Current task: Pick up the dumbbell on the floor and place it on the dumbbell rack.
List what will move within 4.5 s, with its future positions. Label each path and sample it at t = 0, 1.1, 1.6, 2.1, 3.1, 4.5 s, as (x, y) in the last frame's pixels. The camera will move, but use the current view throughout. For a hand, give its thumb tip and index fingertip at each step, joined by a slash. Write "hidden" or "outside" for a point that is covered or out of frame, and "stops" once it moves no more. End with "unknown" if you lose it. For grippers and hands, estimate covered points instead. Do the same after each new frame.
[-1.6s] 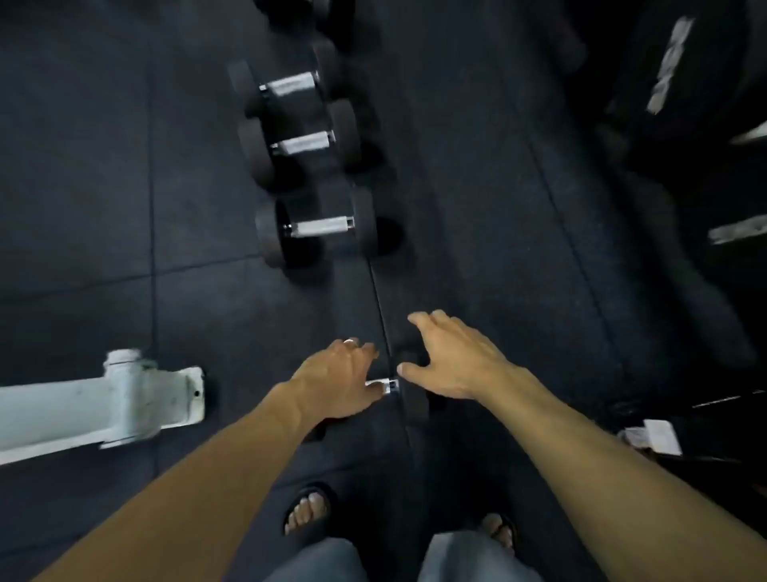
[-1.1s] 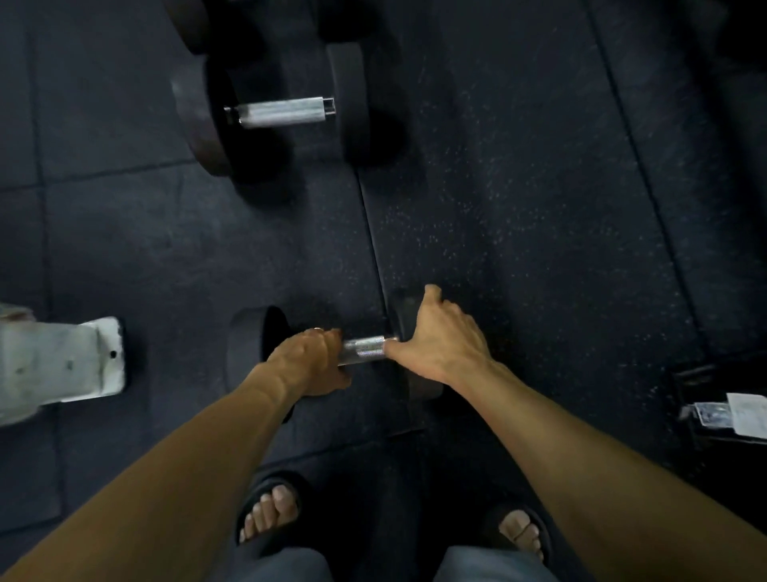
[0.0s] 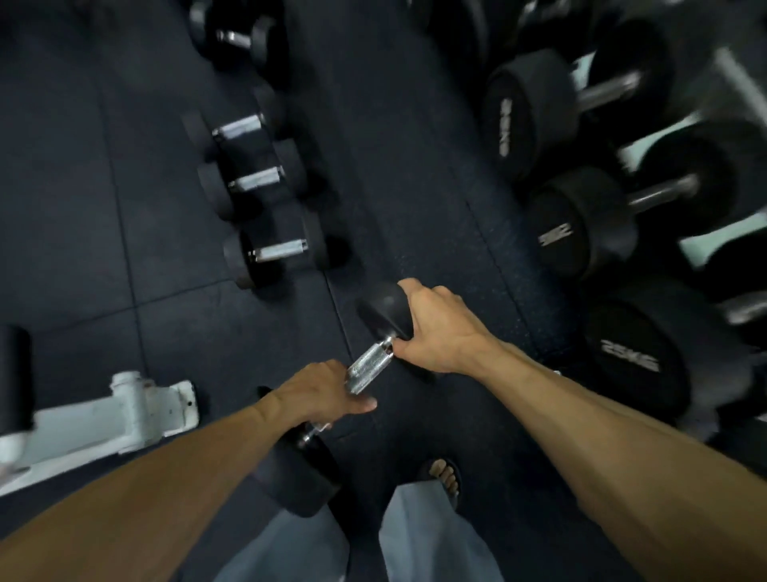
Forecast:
black 10 kg dumbbell: (348, 390) hidden hidden outside outside hidden

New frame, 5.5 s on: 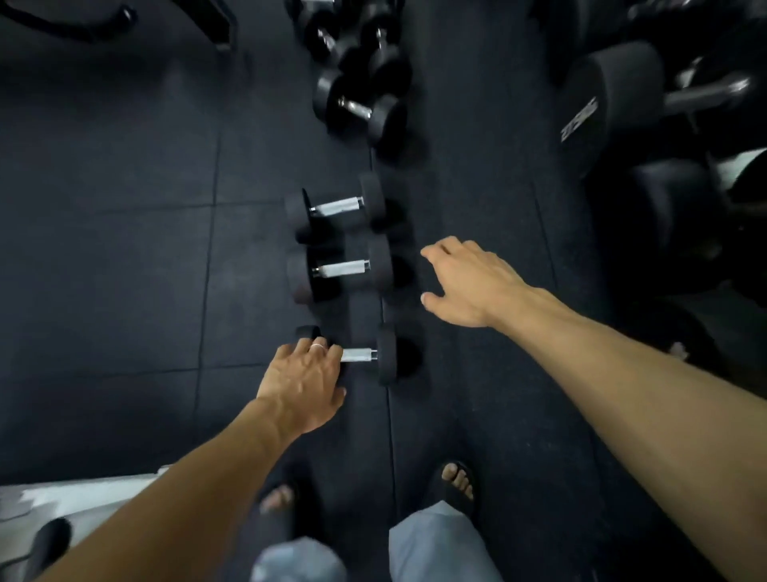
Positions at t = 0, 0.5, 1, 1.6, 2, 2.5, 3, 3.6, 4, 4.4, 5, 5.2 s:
black 10 kg dumbbell: (348, 355) (348, 355) (345, 353) (345, 373) (366, 362) hidden hidden hidden hidden hidden hidden hidden
left hand: (349, 379)/(336, 353) (346, 370)/(346, 343) (348, 363)/(350, 343) (353, 392)/(353, 372) (370, 388)/(377, 360) unknown
right hand: (424, 293)/(428, 253) (368, 342)/(388, 318) (374, 348)/(398, 328) (380, 356)/(401, 327) (427, 329)/(461, 277) unknown

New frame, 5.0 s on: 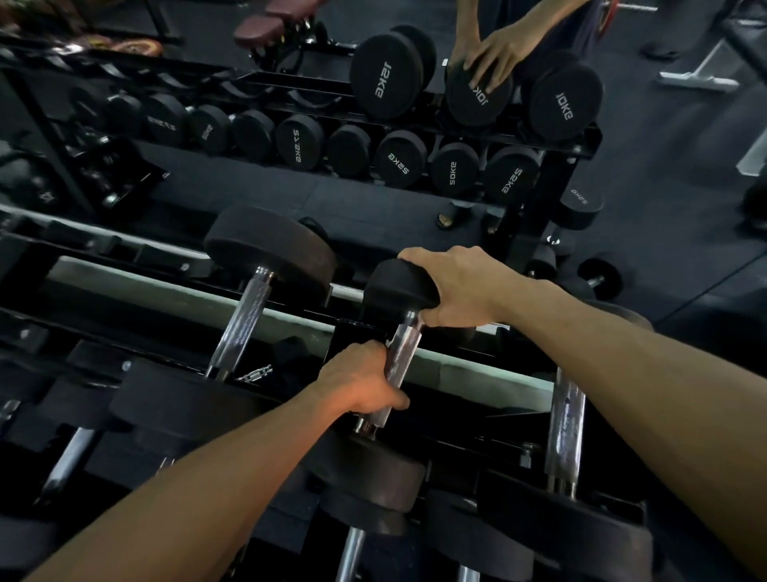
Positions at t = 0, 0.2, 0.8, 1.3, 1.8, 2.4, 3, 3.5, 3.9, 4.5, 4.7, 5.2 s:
left hand: (409, 403)/(388, 370) (412, 403)/(387, 367) (397, 366)/(366, 330) (203, 475)/(157, 419) outside outside outside outside outside outside outside outside
right hand: (407, 315)/(393, 259) (412, 317)/(398, 257) (394, 308)/(396, 226) (179, 369)/(157, 260) outside outside outside outside outside outside outside outside

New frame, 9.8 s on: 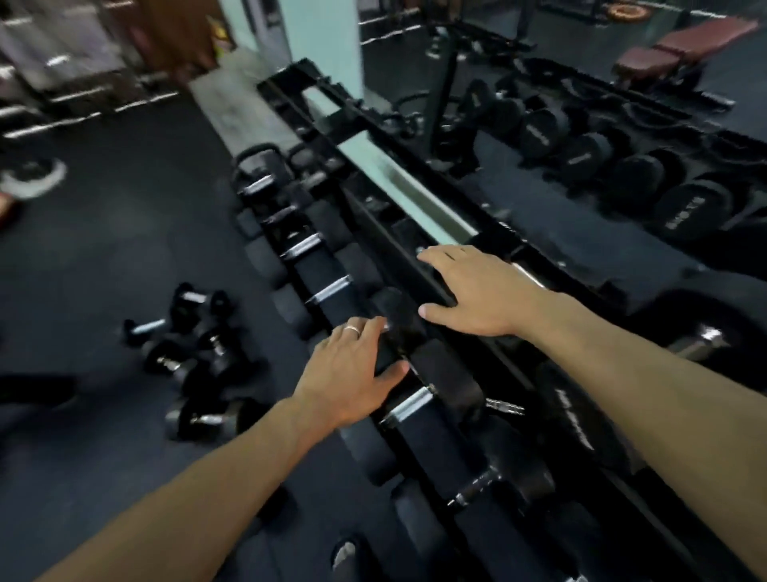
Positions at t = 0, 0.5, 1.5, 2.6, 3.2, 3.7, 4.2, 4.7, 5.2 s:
black 12.5 kg dumbbell: hidden hidden (210, 532) (202, 550) (101, 516) (143, 433) (355, 296) (497, 238) (551, 242)
left hand: (407, 356)/(384, 310) (150, 482)/(140, 443) (212, 547)/(210, 525) (210, 558)/(209, 546) (112, 532)/(126, 506) (163, 452)/(171, 421) (360, 326)/(369, 307) (491, 275)/(491, 261) (542, 278)/(537, 263)
right hand: (419, 307)/(418, 247) (171, 417)/(173, 360) (221, 525)/(235, 479) (224, 523)/(235, 483) (129, 483)/(157, 429) (201, 384)/(228, 309) (405, 265)/(428, 211) (544, 211)/(562, 167) (595, 227)/(611, 187)

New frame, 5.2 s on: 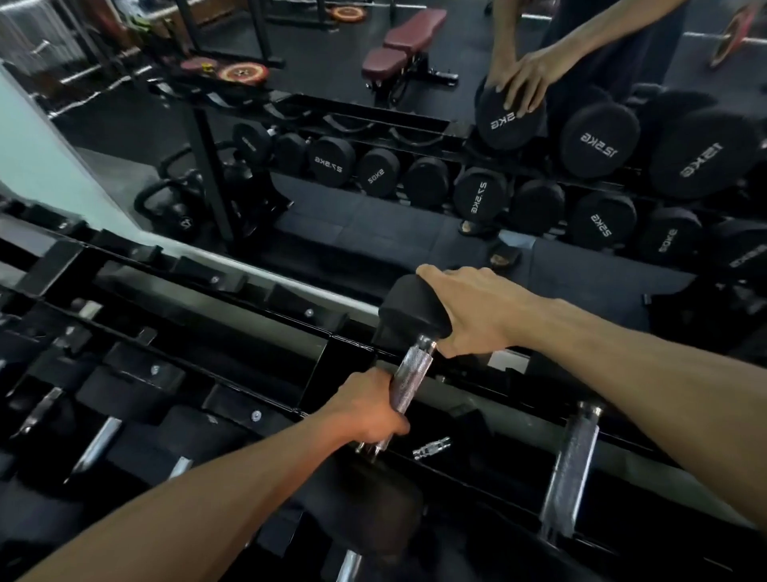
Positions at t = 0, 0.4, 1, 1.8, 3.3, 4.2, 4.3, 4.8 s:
left hand: (409, 427)/(394, 397) (412, 433)/(395, 402) (417, 429)/(397, 394) (366, 379)/(344, 344) outside outside outside outside
right hand: (432, 346)/(423, 285) (428, 350)/(419, 291) (429, 351)/(416, 279) (374, 339)/(372, 260) outside outside outside outside

